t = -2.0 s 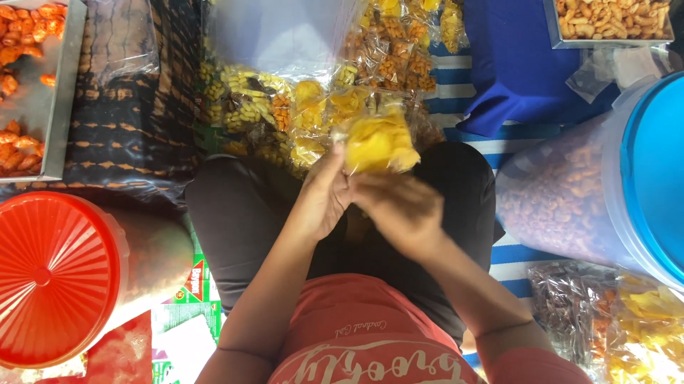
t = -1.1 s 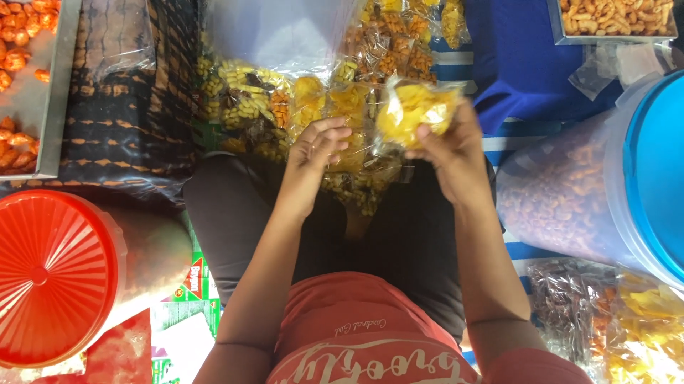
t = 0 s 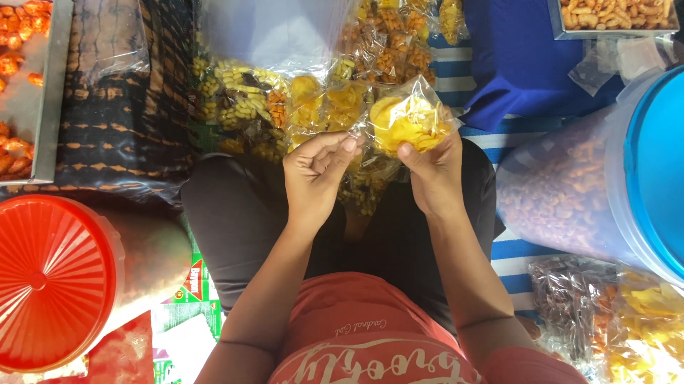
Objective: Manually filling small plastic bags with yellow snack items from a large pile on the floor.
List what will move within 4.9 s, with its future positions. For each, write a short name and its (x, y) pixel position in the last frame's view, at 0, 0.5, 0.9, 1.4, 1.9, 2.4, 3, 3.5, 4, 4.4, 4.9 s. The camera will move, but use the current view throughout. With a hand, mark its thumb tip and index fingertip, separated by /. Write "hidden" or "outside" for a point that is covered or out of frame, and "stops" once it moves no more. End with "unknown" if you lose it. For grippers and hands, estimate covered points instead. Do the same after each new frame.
small clear packet of yellow chips: (409, 122) (408, 130) (401, 139) (387, 158) (388, 173) (388, 174) (385, 180) (382, 185) (379, 192) (382, 171) (380, 170)
left hand: (354, 144)/(357, 134) (359, 142)/(362, 140) (358, 141)/(361, 134) (365, 144)/(365, 144) (361, 149)/(358, 157) (372, 158)/(373, 157) (375, 161)/(379, 160) (372, 159)/(375, 164) (370, 155)/(373, 159) (346, 140)/(347, 144) (360, 154)/(364, 146)
right hand: (399, 143)/(419, 108) (397, 156)/(406, 128) (393, 166)/(413, 121) (420, 133)/(417, 137) (424, 139)/(421, 150) (406, 147)/(392, 151) (392, 147)/(389, 152) (383, 148)/(378, 147) (370, 159)/(374, 150) (377, 172)/(377, 156) (378, 164)/(384, 155)

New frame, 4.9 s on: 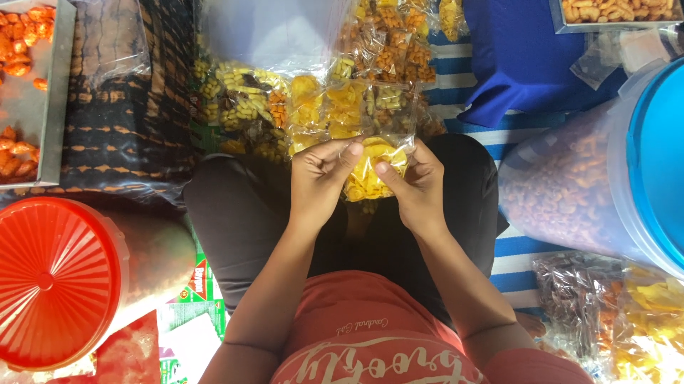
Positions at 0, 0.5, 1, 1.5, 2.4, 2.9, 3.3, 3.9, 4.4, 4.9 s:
small clear packet of yellow chips: (377, 167) (396, 157) (389, 138) (455, 109) (375, 137) hidden hidden hidden hidden hidden
large clear bag of yellow chip packets: (344, 115) (344, 115) (344, 115) (344, 115) (353, 90) (349, 83) (347, 91) (346, 102) (349, 106) (354, 98)
left hand: (357, 152)/(361, 144) (321, 132)/(337, 148) (349, 130)/(355, 132) (413, 169)/(421, 142) (409, 162)/(395, 124) (412, 160)/(399, 125) (402, 165)/(401, 128) (388, 161)/(366, 124) (379, 155)/(389, 139) (379, 156)/(391, 139)
right hand: (375, 162)/(382, 152) (402, 149)/(413, 153) (406, 144)/(409, 124) (468, 109)/(474, 103) (395, 132)/(389, 124) (381, 137)/(372, 126) (414, 97)/(382, 111) (396, 121)/(410, 92) (424, 99)/(435, 78) (441, 95)/(446, 78)

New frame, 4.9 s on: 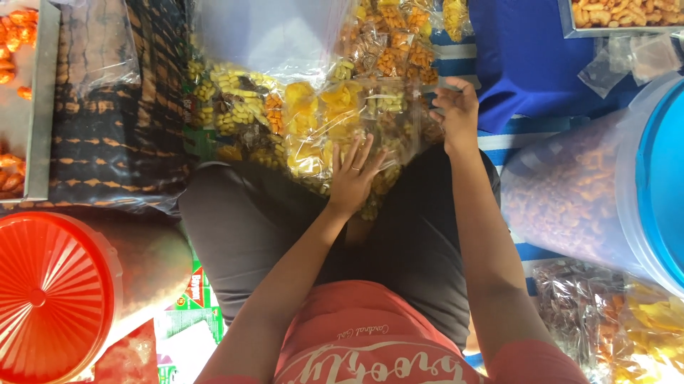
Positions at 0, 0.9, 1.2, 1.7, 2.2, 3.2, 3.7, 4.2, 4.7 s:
large clear bag of yellow chip packets: (342, 127) (308, 204) (339, 198) (372, 222) (338, 252) (329, 266) (379, 364) (416, 247) (402, 230)
left hand: (376, 161)/(388, 146) (242, 141)/(267, 127) (290, 164)/(285, 150) (310, 175)/(312, 179) (287, 184)/(301, 193) (244, 174)/(247, 170) (289, 241)/(285, 137) (353, 181)/(366, 183) (343, 183)/(356, 192)
right hand: (441, 97)/(446, 80) (363, 169)/(376, 162) (382, 170)/(402, 163) (448, 191)/(472, 158) (433, 171)/(452, 165) (453, 211)/(473, 201) (461, 227)/(477, 226) (533, 232)/(567, 189) (465, 202)/(474, 189)

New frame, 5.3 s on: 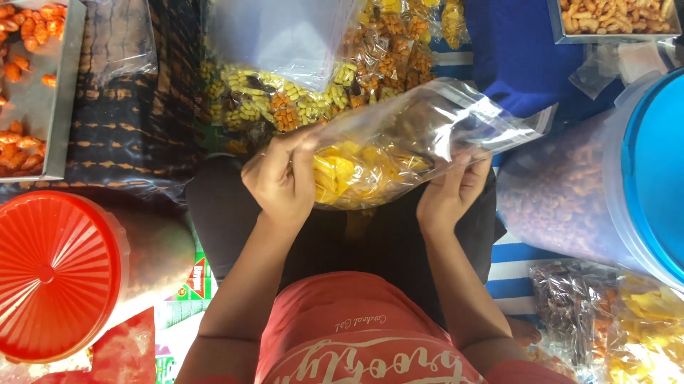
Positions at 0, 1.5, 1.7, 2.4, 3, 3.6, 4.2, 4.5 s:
large clear bag of yellow chip packets: (390, 155) (355, 154) (359, 154) (413, 144) (433, 189) (426, 197) stops
left hand: (309, 135)/(319, 135) (272, 127)/(287, 133) (276, 128)/(290, 134) (343, 139)/(354, 140) (365, 197)/(376, 200) (378, 213)/(382, 222) (365, 208)/(376, 209) (371, 214)/(378, 217)
right hand: (472, 158)/(464, 155) (437, 152)/(445, 150) (445, 150)/(451, 155) (499, 138)/(511, 140) (511, 190)/(505, 193) (506, 195)/(499, 197) (508, 202)/(503, 203) (506, 203)/(503, 204)

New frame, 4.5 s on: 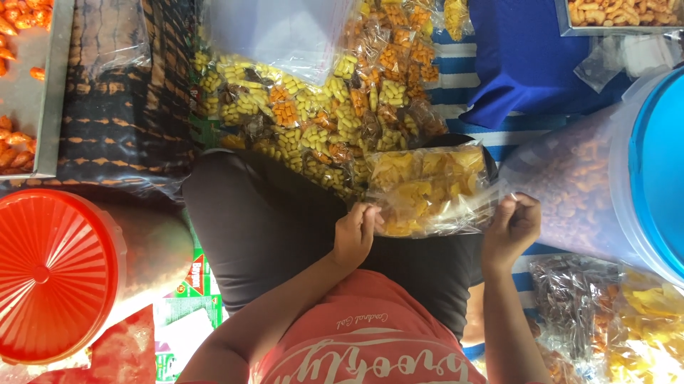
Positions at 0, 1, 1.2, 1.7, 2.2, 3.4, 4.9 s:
large clear bag of yellow chip packets: (430, 191) (430, 192) (430, 193) (429, 193) (431, 196) (437, 168) (437, 192)
left hand: (371, 208)/(379, 211) (368, 201)/(375, 210) (365, 211)/(377, 217) (372, 206)/(373, 192) (376, 212)/(397, 188) (384, 187)/(386, 154) (405, 185)/(381, 179)
right hand: (511, 196)/(508, 198) (509, 192)/(501, 194) (503, 193)/(498, 196) (496, 190)/(491, 188) (494, 193)/(478, 184) (469, 174)/(479, 148) (487, 176)/(491, 194)

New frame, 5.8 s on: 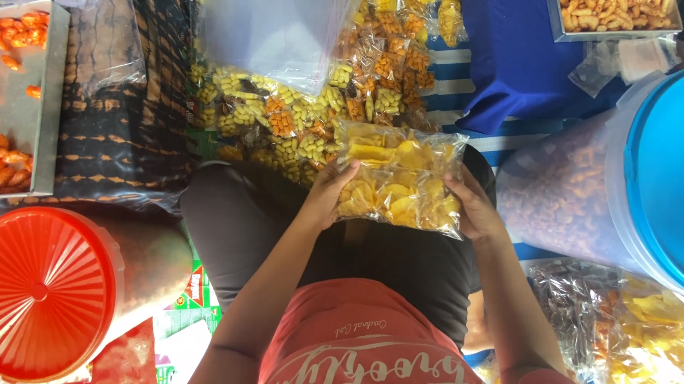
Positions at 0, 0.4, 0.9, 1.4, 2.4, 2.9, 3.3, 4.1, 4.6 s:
large clear bag of yellow chip packets: (400, 177) (386, 161) (413, 62) (444, 78) (442, 72) stops
stack of empty clear plastic bags: (274, 43) (274, 43) (274, 43) (274, 43) (274, 43) (277, 44) (274, 50) (278, 21) (277, 28)
single empty clear plastic bag: hidden hidden hidden hidden hidden hidden (431, 63) (420, 179) (452, 163)
left hand: (356, 165)/(356, 161) (348, 150)/(341, 137) (313, 116)/(322, 100) (309, 138)/(319, 127) (321, 171)/(328, 158) (293, 139)/(300, 138) (269, 104)/(288, 102) (290, 51)/(280, 65) (381, 189)/(377, 199)
right hand: (446, 175)/(447, 160) (422, 170)/(428, 149) (450, 89)/(432, 85) (466, 89)/(452, 90) (331, 55)/(340, 57) (352, 77)/(358, 67) (450, 124)/(453, 108) (483, 182)/(476, 175) (502, 193)/(505, 170)

